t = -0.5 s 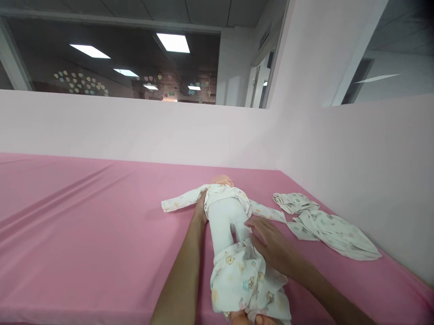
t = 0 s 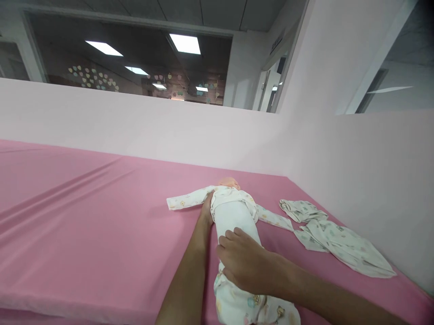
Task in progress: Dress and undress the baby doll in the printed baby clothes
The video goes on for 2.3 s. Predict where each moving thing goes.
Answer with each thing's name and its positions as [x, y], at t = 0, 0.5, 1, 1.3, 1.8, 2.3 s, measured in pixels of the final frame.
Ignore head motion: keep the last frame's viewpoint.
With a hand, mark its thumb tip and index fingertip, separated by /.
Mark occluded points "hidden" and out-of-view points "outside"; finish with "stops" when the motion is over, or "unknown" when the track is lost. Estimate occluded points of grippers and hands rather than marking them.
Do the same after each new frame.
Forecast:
printed baby pants: [251, 296] [246, 275] [239, 260] [242, 264] stops
right hand: [225, 268]/[231, 271] [219, 235]/[227, 239] [223, 206]/[227, 212] [237, 220]/[240, 228] [229, 210]/[236, 214] [262, 257]/[257, 259]

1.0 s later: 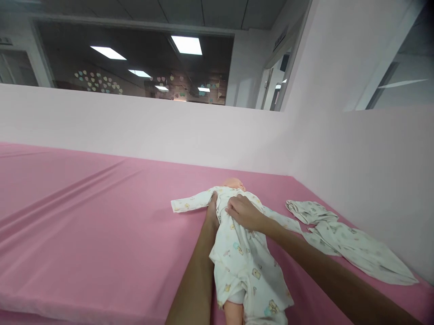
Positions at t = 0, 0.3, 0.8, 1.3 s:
right hand: [229, 208]/[233, 214] [244, 222]/[247, 230] [235, 212]/[243, 216] [272, 262]/[266, 263]

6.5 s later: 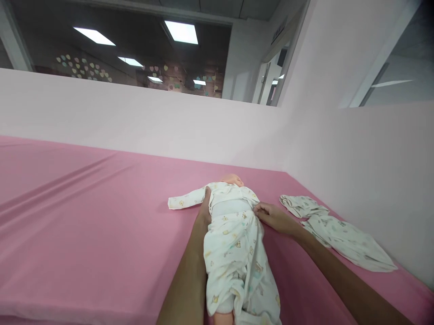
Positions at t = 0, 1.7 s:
right hand: [257, 212]/[257, 217] [221, 194]/[226, 200]

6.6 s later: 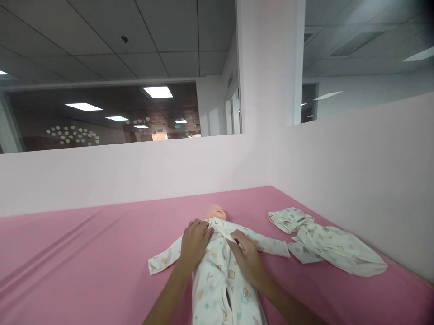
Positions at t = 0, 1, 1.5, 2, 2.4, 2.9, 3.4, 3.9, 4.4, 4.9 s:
printed long-sleeved baby shirt: [218, 231] [218, 242] [217, 239] [216, 239] [217, 247] [221, 252] stops
left hand: [209, 229]/[209, 232] [182, 275]/[186, 282] [205, 271]/[214, 267] [208, 266]/[207, 282] [209, 223]/[212, 225] [214, 224]/[220, 229] [212, 221]/[217, 223] [210, 232]/[215, 229] [223, 237]/[223, 231] [219, 233]/[222, 236]
right hand: [230, 239]/[231, 247] [251, 269]/[255, 281] [243, 262]/[236, 261] [225, 260]/[222, 260] [217, 221]/[217, 222] [223, 219]/[222, 222] [223, 217]/[221, 223] [224, 232]/[226, 238] [230, 233]/[230, 239] [226, 231]/[225, 236]

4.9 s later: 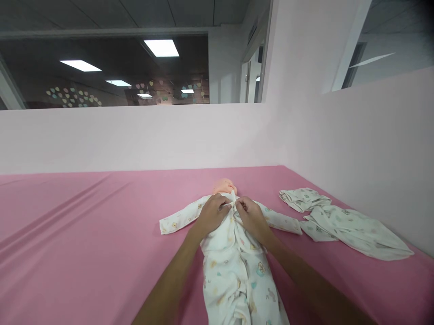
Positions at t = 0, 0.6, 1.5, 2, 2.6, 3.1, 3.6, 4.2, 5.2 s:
baby doll: [231, 235] [231, 235] [231, 235] [231, 235] [231, 235] [231, 235] [229, 223] [233, 226] [234, 228]
printed long-sleeved baby shirt: [231, 224] [228, 222] [233, 219] [232, 219] [250, 213] [243, 210] [200, 223] stops
left hand: [231, 204]/[233, 208] [226, 206]/[223, 210] [229, 216]/[235, 221] [225, 210]/[230, 215] [183, 202]/[181, 198] [190, 200]/[190, 203] [177, 212]/[176, 218] [178, 214]/[176, 218] unknown
right hand: [238, 203]/[236, 208] [235, 219]/[237, 221] [241, 218]/[242, 224] [244, 214]/[246, 221] [280, 205]/[280, 209] [202, 218]/[198, 210] [207, 213]/[201, 201] [192, 220]/[190, 212] [183, 214]/[184, 206]

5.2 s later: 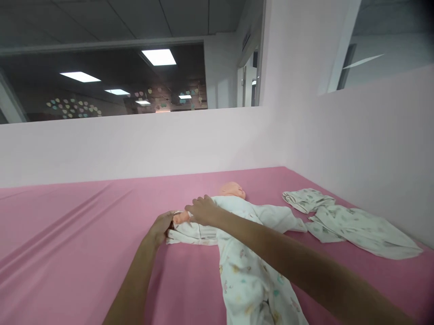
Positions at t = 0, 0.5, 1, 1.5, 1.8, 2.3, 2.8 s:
baby doll: [241, 232] [238, 229] [238, 229] [237, 229] [235, 228] [232, 225] [231, 224]
printed long-sleeved baby shirt: [206, 230] [206, 230] [267, 218] [271, 217] [269, 223] [275, 225] [275, 226]
right hand: [189, 220]/[189, 212] [264, 198]/[261, 201] [294, 213]/[297, 218] [320, 197]/[320, 201] [275, 206]/[281, 208] [290, 212]/[289, 213] [291, 207]/[290, 211]

